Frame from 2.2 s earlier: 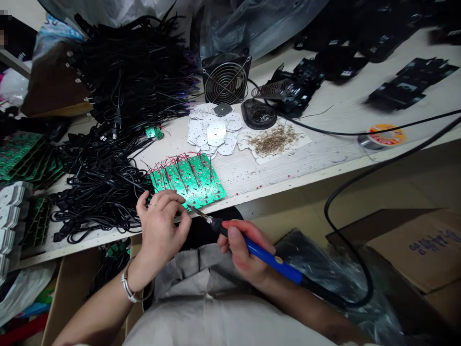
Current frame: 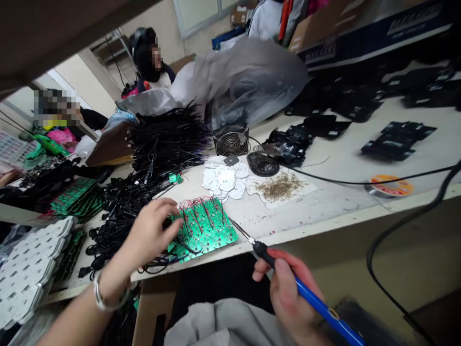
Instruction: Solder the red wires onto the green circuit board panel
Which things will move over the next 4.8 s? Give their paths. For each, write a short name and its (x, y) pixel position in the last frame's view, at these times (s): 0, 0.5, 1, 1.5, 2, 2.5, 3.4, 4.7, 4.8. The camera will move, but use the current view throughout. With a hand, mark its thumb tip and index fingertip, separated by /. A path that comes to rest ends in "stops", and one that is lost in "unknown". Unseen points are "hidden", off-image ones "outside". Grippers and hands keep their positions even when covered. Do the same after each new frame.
blue soldering iron: (295, 283) (325, 296) (327, 279) (322, 296) (287, 281) (259, 280) (251, 280) stops
black cable: hidden (162, 154) (151, 205) (160, 219) (150, 223) (151, 220) stops
left hand: (181, 216)/(180, 216) (182, 171)/(181, 167) (132, 211)/(152, 208) (207, 236)/(211, 233) (191, 234)/(189, 236) (191, 232)/(191, 238) stops
right hand: (277, 257)/(267, 253) (305, 267)/(291, 260) (313, 253)/(301, 245) (301, 263)/(291, 255) (267, 259)/(260, 252) (236, 257)/(230, 257) (229, 257)/(224, 258) (235, 259)/(229, 254) (235, 260)/(229, 255)

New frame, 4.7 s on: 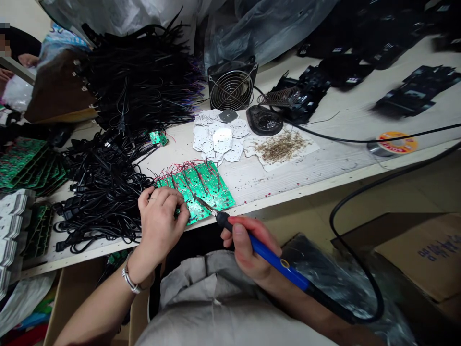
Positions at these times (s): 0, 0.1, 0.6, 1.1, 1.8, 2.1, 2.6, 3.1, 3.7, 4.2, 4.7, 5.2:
blue soldering iron: (255, 244) (255, 244) (257, 242) (248, 237) (265, 239) (284, 221) (283, 217) (286, 217) (311, 229) (320, 230) (311, 229) (305, 235)
black cable: (130, 190) (130, 190) (130, 190) (131, 189) (130, 190) (130, 189) (130, 189) (129, 188) (144, 206) (144, 206) hidden hidden
black cable: hidden hidden hidden hidden hidden hidden hidden hidden (133, 95) (132, 86) (131, 173) (142, 200)
left hand: (182, 201)/(183, 207) (183, 202)/(183, 206) (182, 200)/(183, 206) (183, 197)/(182, 204) (182, 197)/(181, 204) (182, 197)/(181, 204) (182, 197)/(181, 204) (183, 199)/(184, 200) (155, 116)/(157, 117) (141, 81)/(134, 84) (146, 185)/(138, 175) (201, 206)/(197, 197)
right hand: (233, 225)/(227, 221) (233, 225)/(228, 222) (234, 223)/(227, 220) (226, 218)/(220, 218) (241, 217)/(237, 210) (271, 201)/(270, 192) (269, 196)/(269, 190) (271, 195)/(269, 190) (298, 205)/(294, 197) (305, 207)/(302, 200) (297, 205)/(295, 198) (288, 210)/(287, 201)

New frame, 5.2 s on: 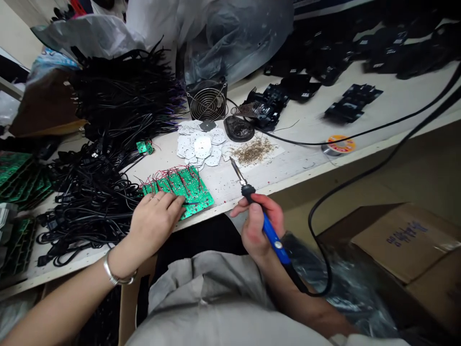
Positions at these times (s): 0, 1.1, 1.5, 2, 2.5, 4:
blue soldering iron: (265, 223) (222, 228) (225, 219) (217, 225) (215, 232) (238, 231)
black cable: (126, 204) (136, 209) (129, 209) (127, 212) (126, 214) (129, 207)
left hand: (182, 206)/(179, 199) (196, 214)/(197, 221) (191, 211)/(194, 216) (190, 213)/(194, 217) (190, 211)/(193, 218) (185, 208)/(186, 215)
right hand: (252, 204)/(252, 196) (206, 212)/(201, 211) (209, 210)/(204, 204) (202, 213)/(195, 208) (201, 211)/(193, 210) (221, 218)/(216, 210)

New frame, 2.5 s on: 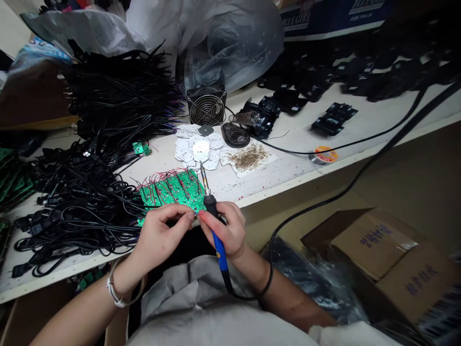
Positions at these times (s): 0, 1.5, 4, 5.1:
blue soldering iron: (217, 235) (241, 234) (256, 255) (250, 253)
black cable: (126, 216) (130, 209) (136, 207) (137, 206)
left hand: (193, 214)/(194, 221) (186, 211)/(186, 218) (186, 215)/(186, 222) (185, 214)/(185, 222)
right hand: (202, 214)/(195, 213) (223, 221)/(220, 214) (234, 237)/(229, 235) (228, 235)/(223, 235)

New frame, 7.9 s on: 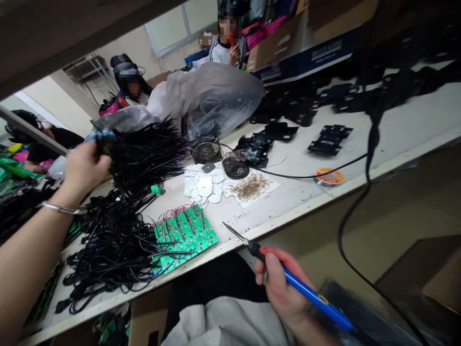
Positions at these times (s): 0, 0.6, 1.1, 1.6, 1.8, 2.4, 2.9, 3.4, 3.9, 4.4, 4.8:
blue soldering iron: (288, 275) (288, 277) (287, 272) (290, 279) (282, 275) (234, 255) (235, 277) (232, 269) (257, 281) (270, 302) (267, 302)
black cable: (112, 165) (106, 161) (134, 222) (147, 221) (151, 227) (149, 235) (146, 246) (147, 245) (150, 242) stops
left hand: (105, 152)/(99, 154) (101, 158)/(101, 155) (130, 233)/(134, 224) (187, 213)/(187, 208) (197, 218)/(200, 216) (203, 243)/(208, 243) (199, 257)/(208, 256) (200, 253)/(204, 257) (204, 240)/(203, 245) (204, 243)/(204, 249) (204, 243)/(204, 250)
right hand: (268, 251)/(259, 251) (265, 253)/(258, 252) (268, 248)/(263, 245) (267, 251)/(262, 247) (263, 251)/(257, 248) (214, 239)/(210, 236) (214, 254)/(210, 258) (210, 255)/(207, 255) (238, 262)/(230, 252) (247, 276)/(238, 271) (245, 275)/(237, 271)

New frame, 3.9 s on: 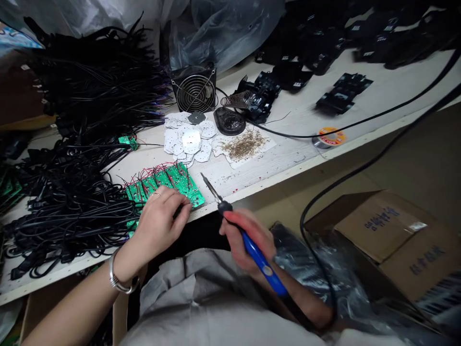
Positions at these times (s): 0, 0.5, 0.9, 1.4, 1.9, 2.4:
blue soldering iron: (249, 245) (260, 263) (255, 262) (253, 260) (262, 258) (262, 256)
right hand: (226, 225)/(221, 217) (235, 238)/(228, 235) (232, 236)/(226, 235) (232, 237)/(226, 235) (240, 235)/(234, 231) (238, 232)/(232, 228)

